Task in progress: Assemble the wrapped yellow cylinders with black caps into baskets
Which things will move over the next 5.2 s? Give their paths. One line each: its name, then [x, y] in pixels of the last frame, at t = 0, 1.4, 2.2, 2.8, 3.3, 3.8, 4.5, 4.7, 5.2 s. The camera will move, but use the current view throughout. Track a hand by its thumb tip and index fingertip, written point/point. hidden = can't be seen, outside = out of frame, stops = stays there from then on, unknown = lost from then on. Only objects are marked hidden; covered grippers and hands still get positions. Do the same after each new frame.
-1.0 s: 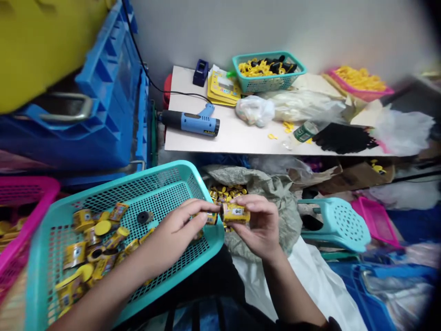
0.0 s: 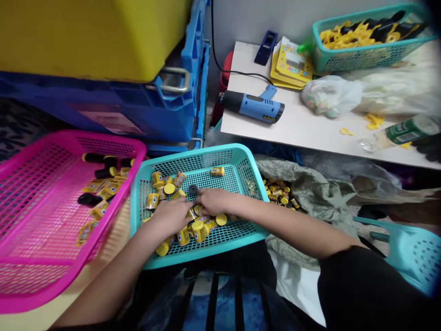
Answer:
yellow wrapped cylinder: hidden [194, 202] [174, 212] [202, 199] hidden hidden hidden hidden hidden
yellow wrapped cylinder: hidden [221, 199] [204, 204] [235, 199] hidden hidden hidden hidden hidden
yellow wrapped cylinder: hidden hidden hidden hidden hidden hidden [198, 189] [206, 191] [219, 186]
yellow wrapped cylinder: hidden hidden hidden hidden hidden hidden hidden [187, 212] [192, 197]
left hand: [190, 217]/[194, 209] [198, 206]/[200, 194] [194, 211]/[197, 197] [213, 191]/[214, 181] [208, 177]/[211, 175] [173, 199]/[172, 185] [186, 203]/[187, 194] [190, 213]/[186, 208] [195, 205]/[190, 193]
right hand: [200, 213]/[201, 206] [217, 212]/[217, 195] [204, 214]/[208, 195] [231, 214]/[238, 192] [314, 194]/[321, 184] [186, 183]/[184, 172] [198, 198]/[193, 185] [205, 203]/[201, 186] [220, 194]/[219, 182]

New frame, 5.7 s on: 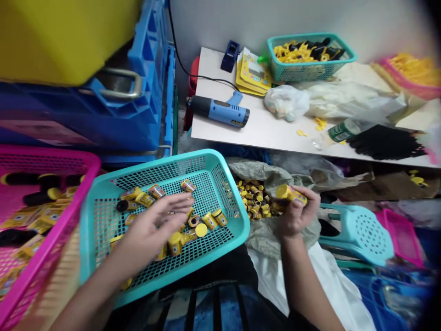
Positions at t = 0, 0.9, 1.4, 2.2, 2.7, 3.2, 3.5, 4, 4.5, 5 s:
yellow wrapped cylinder: hidden [126, 209] [149, 216] hidden hidden hidden hidden hidden hidden hidden
yellow wrapped cylinder: hidden [148, 191] [178, 198] hidden hidden hidden hidden hidden hidden hidden
yellow wrapped cylinder: hidden hidden hidden hidden [119, 203] [139, 202] [143, 194] [135, 200] stops
yellow wrapped cylinder: hidden hidden hidden hidden hidden [177, 196] [186, 193] [210, 187] stops
yellow wrapped cylinder: hidden hidden hidden hidden hidden hidden hidden hidden [148, 219] [157, 227]
left hand: [186, 212]/[189, 197] [132, 212]/[132, 202] [155, 224]/[146, 210] [135, 207]/[141, 191] [123, 204]/[115, 197] [132, 209]/[131, 198] [141, 201]/[134, 195] [147, 229]/[150, 221] [148, 230]/[139, 218] [155, 239]/[158, 220]
right hand: [293, 201]/[291, 187] [147, 200]/[148, 188] [176, 213]/[180, 194] [289, 176]/[281, 171] [140, 200]/[151, 195] [158, 211]/[159, 191] [174, 206]/[184, 192] [165, 216]/[162, 211] [172, 227]/[176, 207] [185, 225]/[186, 215]

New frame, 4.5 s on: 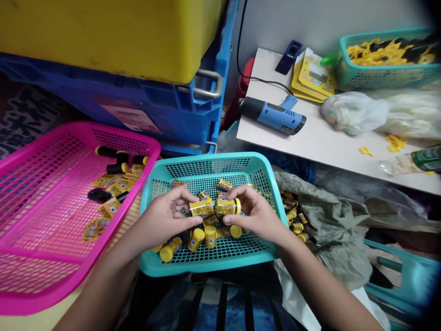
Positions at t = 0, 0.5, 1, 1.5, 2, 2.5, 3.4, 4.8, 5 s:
yellow wrapped cylinder: [201, 208] [209, 218] [214, 219] [313, 237] hidden hidden hidden hidden hidden
yellow wrapped cylinder: [228, 206] [238, 211] [243, 215] [324, 228] hidden hidden hidden hidden hidden
yellow wrapped cylinder: hidden hidden hidden hidden hidden [191, 208] [229, 213] hidden hidden
yellow wrapped cylinder: hidden hidden hidden hidden hidden [214, 203] [260, 208] hidden hidden
left hand: [202, 218]/[193, 205] [208, 228]/[209, 211] [213, 233]/[212, 216] [262, 236]/[260, 222] [187, 221]/[188, 214] [195, 215]/[192, 201] [231, 217]/[227, 205] [195, 221]/[194, 220] [200, 227]/[198, 221]
right hand: [223, 222]/[227, 203] [239, 224]/[239, 214] [242, 228]/[242, 207] [336, 251]/[317, 215] [218, 212]/[214, 205] [213, 209]/[210, 200] [265, 223]/[251, 203] [216, 213]/[217, 207] [214, 217]/[212, 203]

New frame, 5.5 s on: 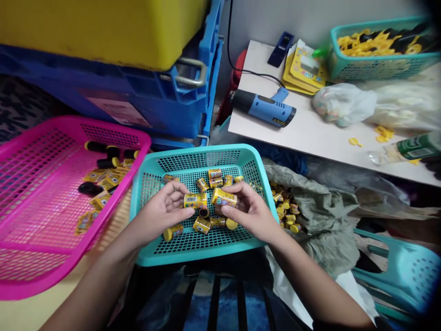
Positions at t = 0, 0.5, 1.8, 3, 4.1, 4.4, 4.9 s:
yellow wrapped cylinder: [195, 200] [207, 202] hidden hidden hidden hidden hidden
yellow wrapped cylinder: [225, 198] [238, 198] hidden hidden hidden hidden hidden
left hand: [195, 209]/[188, 195] [209, 216]/[203, 200] [205, 208]/[196, 211] [198, 201]/[204, 184] [261, 189]/[259, 188] [191, 216]/[199, 205] [193, 203]/[200, 187]
right hand: [222, 210]/[223, 195] [234, 208]/[235, 196] [355, 190]/[341, 176] [224, 210]/[221, 192] [316, 204]/[319, 194] [216, 203]/[209, 200] [220, 198]/[213, 187]

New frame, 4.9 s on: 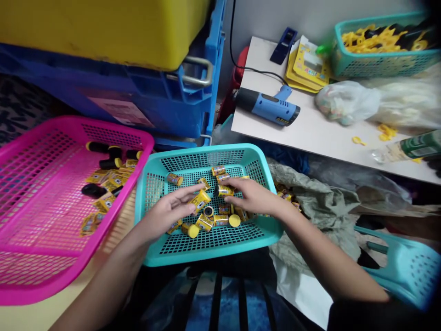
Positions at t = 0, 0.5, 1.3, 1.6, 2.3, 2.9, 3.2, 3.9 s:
yellow wrapped cylinder: hidden hidden hidden [179, 210] [201, 215] [217, 216] [219, 209] hidden
yellow wrapped cylinder: hidden hidden [215, 214] [224, 207] [228, 210] [247, 214] [249, 211] hidden
left hand: [200, 206]/[206, 188] [207, 208]/[203, 196] [178, 226]/[175, 225] [188, 212]/[183, 212] [221, 218]/[224, 198] [238, 221]/[235, 206] [234, 204]/[229, 191] [199, 221]/[195, 218]
right hand: [225, 199]/[218, 188] [229, 203]/[225, 195] [216, 215]/[209, 213] [230, 211]/[221, 194] [234, 224]/[235, 202] [258, 234]/[249, 206] [260, 224]/[251, 203] [270, 197]/[271, 185]

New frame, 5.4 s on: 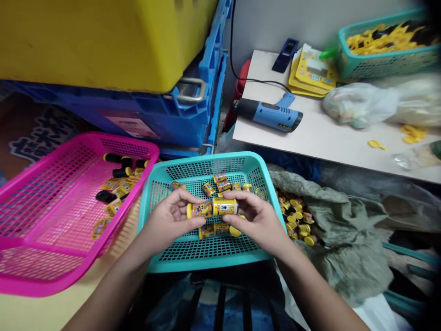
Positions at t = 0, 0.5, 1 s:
yellow wrapped cylinder: [200, 211] [203, 212] [211, 217]
left hand: [204, 219]/[195, 206] [208, 223]/[198, 208] [210, 223]/[209, 213]
right hand: [223, 219]/[222, 198] [234, 219]/[238, 206] [302, 213]/[313, 197]

